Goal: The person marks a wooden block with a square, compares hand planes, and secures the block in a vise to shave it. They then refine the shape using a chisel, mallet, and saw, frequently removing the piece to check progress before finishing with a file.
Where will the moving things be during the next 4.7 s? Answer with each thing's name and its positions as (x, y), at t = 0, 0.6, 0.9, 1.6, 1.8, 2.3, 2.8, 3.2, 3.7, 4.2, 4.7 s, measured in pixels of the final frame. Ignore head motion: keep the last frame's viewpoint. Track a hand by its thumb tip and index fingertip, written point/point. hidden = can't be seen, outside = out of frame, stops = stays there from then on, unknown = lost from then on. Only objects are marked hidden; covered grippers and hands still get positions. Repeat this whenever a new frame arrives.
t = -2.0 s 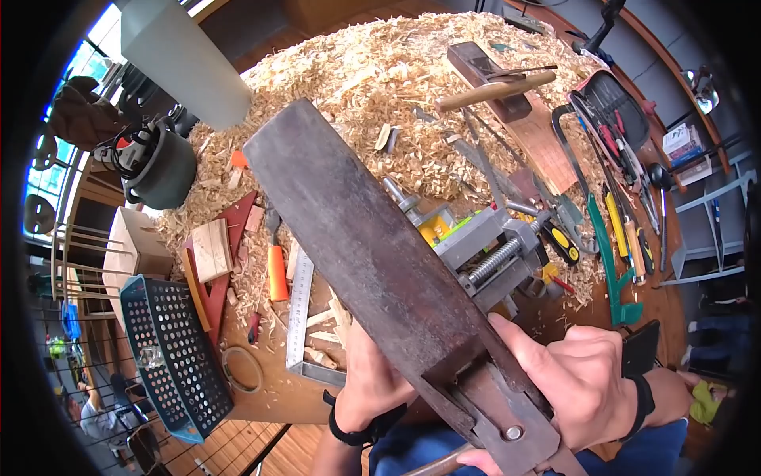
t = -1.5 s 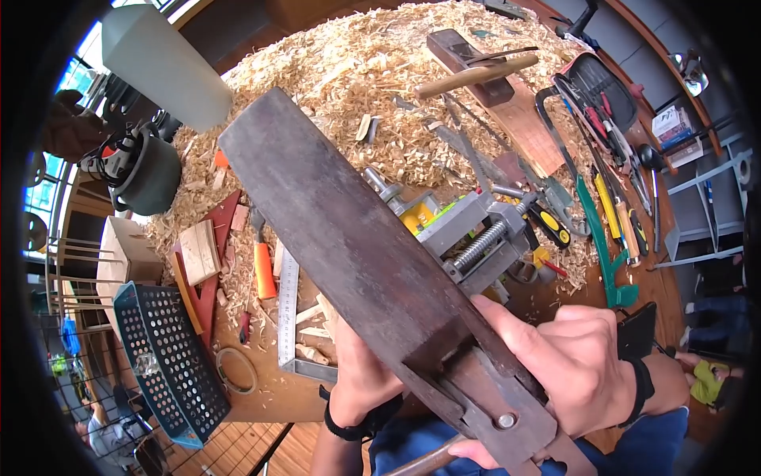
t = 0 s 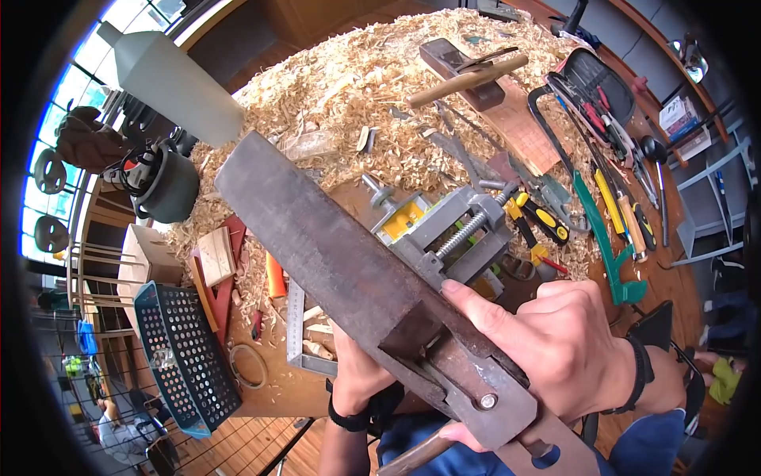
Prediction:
long dark wooden hand plane: (378, 297) (376, 278) (386, 280) (385, 280) (352, 252) (373, 284) (373, 278) (376, 270) (396, 277) (393, 286) (391, 281)
grey metal vise: (430, 236) (434, 227) (435, 227) (429, 227) (435, 219) (434, 224) (435, 223) stops
left hand: (417, 337)/(387, 299) (425, 330)/(378, 276) (430, 326)/(374, 269) (424, 322)/(377, 273) (435, 324)/(381, 264) (427, 326)/(382, 282) (422, 325)/(379, 282) (429, 328)/(379, 276) (428, 325)/(371, 271) stops
right hand: (457, 425)/(459, 282) (452, 419)/(464, 278) (457, 424)/(471, 281) (451, 419)/(466, 277) (419, 389)/(429, 244) (446, 428)/(460, 285) (449, 427)/(465, 283) (448, 409)/(465, 270) (466, 430)/(483, 288) (462, 426)/(482, 286) (460, 425)/(477, 280)

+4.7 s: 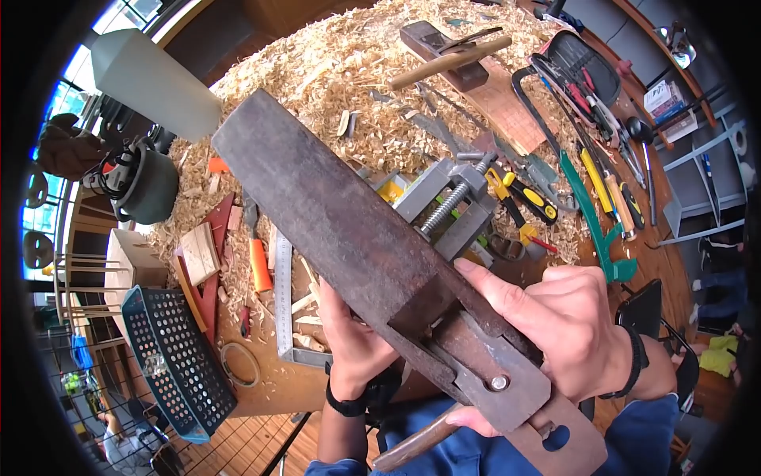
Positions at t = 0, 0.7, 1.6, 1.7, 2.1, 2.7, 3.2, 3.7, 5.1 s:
long dark wooden hand plane: (380, 267) (375, 259) (374, 261) (355, 241) (372, 255) (365, 259) (340, 219) (368, 234) (376, 243)
grey metal vise: (426, 202) (422, 199) (441, 202) (447, 185) (432, 196) (419, 197) (430, 185) stops
left hand: (421, 312)/(357, 256) (415, 304)/(357, 253) (415, 293)/(355, 246) (416, 296)/(357, 248) (421, 292)/(356, 246) (428, 297)/(353, 244) (428, 296)/(362, 248) (417, 293)/(358, 247) (427, 292)/(356, 246)
right hand: (462, 412)/(470, 262) (460, 407)/(462, 253) (449, 394)/(441, 246) (434, 378)/(419, 232) (444, 406)/(447, 249) (449, 401)/(446, 242) (425, 368)/(419, 205) (448, 392)/(443, 231) (448, 400)/(459, 240)

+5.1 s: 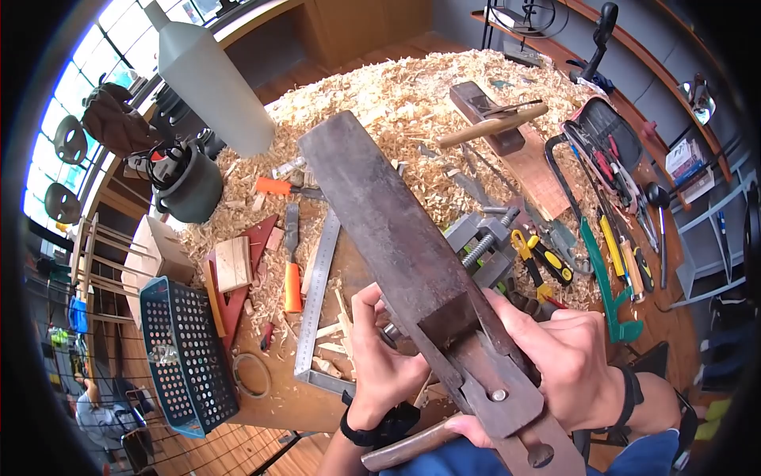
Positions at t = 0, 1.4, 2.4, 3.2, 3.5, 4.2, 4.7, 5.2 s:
grey metal vise: (466, 240) (455, 244) stops
right hand: (462, 426)/(490, 291) (466, 405)/(480, 272) (480, 423)/(498, 296) (477, 414)/(487, 286) (485, 423)/(497, 294) (481, 419)/(486, 293) (480, 421)/(486, 291) (483, 419)/(492, 292)

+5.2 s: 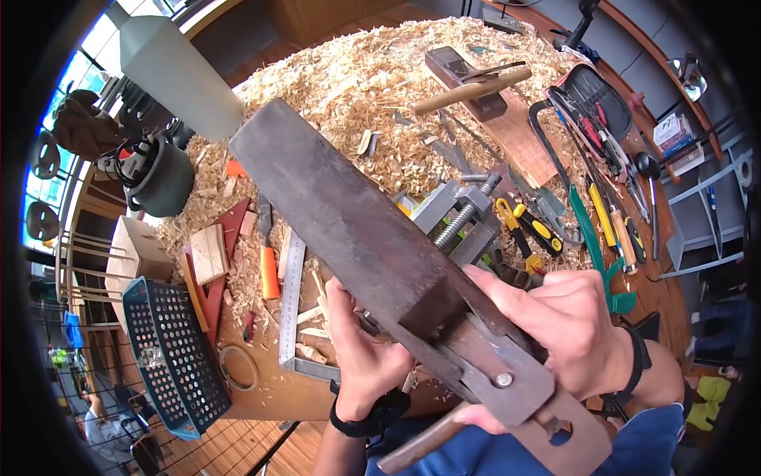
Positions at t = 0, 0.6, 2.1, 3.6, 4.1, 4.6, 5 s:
long dark wooden hand plane: (395, 274) (395, 271) (462, 234) (369, 253) (357, 249) stops
grey metal vise: (434, 217) (434, 215) (399, 286) (429, 218) (429, 213) (438, 212) (436, 213)
left hand: (430, 319)/(372, 269) (427, 314)/(369, 267) (409, 383)/(387, 373) (379, 327)/(363, 288) (379, 332)/(366, 297) (405, 320)/(354, 258) (416, 320)/(378, 269)
right hand: (474, 408)/(476, 270) (469, 408)/(474, 258) (503, 431)/(530, 256) (446, 391)/(445, 243) (434, 385)/(433, 235) (431, 386)/(425, 239) (432, 399)/(429, 239)

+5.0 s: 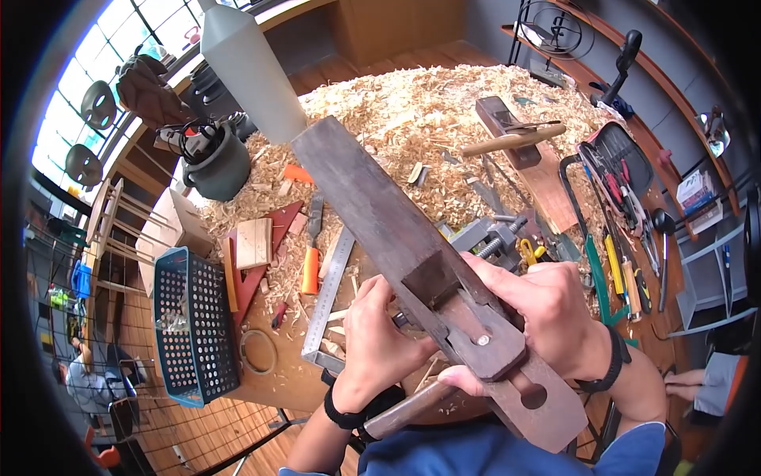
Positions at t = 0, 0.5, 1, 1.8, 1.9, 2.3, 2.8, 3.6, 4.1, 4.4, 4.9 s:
long dark wooden hand plane: (413, 256) (410, 253) (406, 253) (427, 250) (434, 249) (410, 241) (367, 176) (409, 248) (408, 246) (407, 254) (411, 248)
left hand: (441, 328)/(417, 279) (440, 325)/(418, 285) (439, 326)/(415, 282) (439, 327)/(408, 271) (440, 327)/(403, 264) (438, 329)/(408, 279) (453, 336)/(429, 288) (447, 333)/(416, 275) (447, 331)/(424, 290) stops
right hand: (452, 382)/(469, 255) (452, 369)/(466, 251) (455, 372)/(457, 246) (457, 377)/(480, 250) (465, 377)/(488, 252) (451, 362)/(467, 237) (400, 290)/(412, 173) (455, 372)/(461, 247) (458, 368)/(467, 244) stops

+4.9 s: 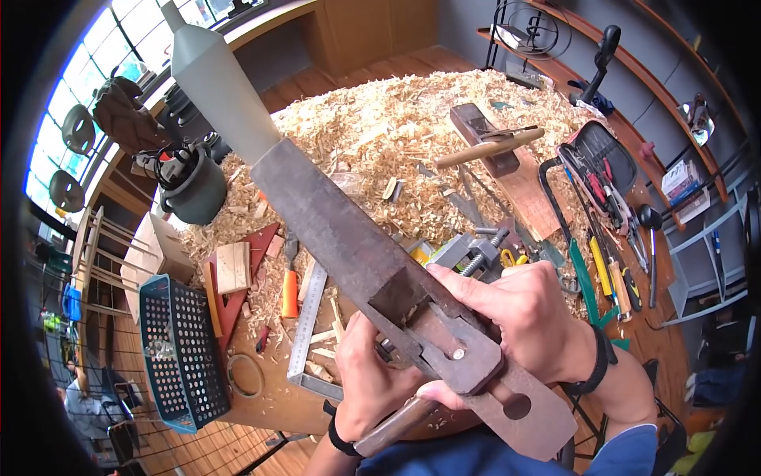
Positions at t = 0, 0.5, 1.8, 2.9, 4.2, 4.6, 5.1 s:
long dark wooden hand plane: (380, 276) (473, 262) (367, 290) (376, 271) (361, 260) (381, 267) (371, 257)
grey metal vise: (449, 256) (422, 302) (455, 259) (448, 256) (462, 237) stops
left hand: (429, 350)/(402, 311) (426, 355)/(372, 289) (441, 362)/(379, 294) (423, 354)/(395, 306) (436, 347)/(386, 300) stops
right hand: (438, 388)/(439, 269) (474, 418)/(519, 267) (429, 401)/(424, 277) (438, 391)/(437, 266) (418, 363)/(402, 251) (426, 386)/(427, 262) (425, 368)/(416, 252)

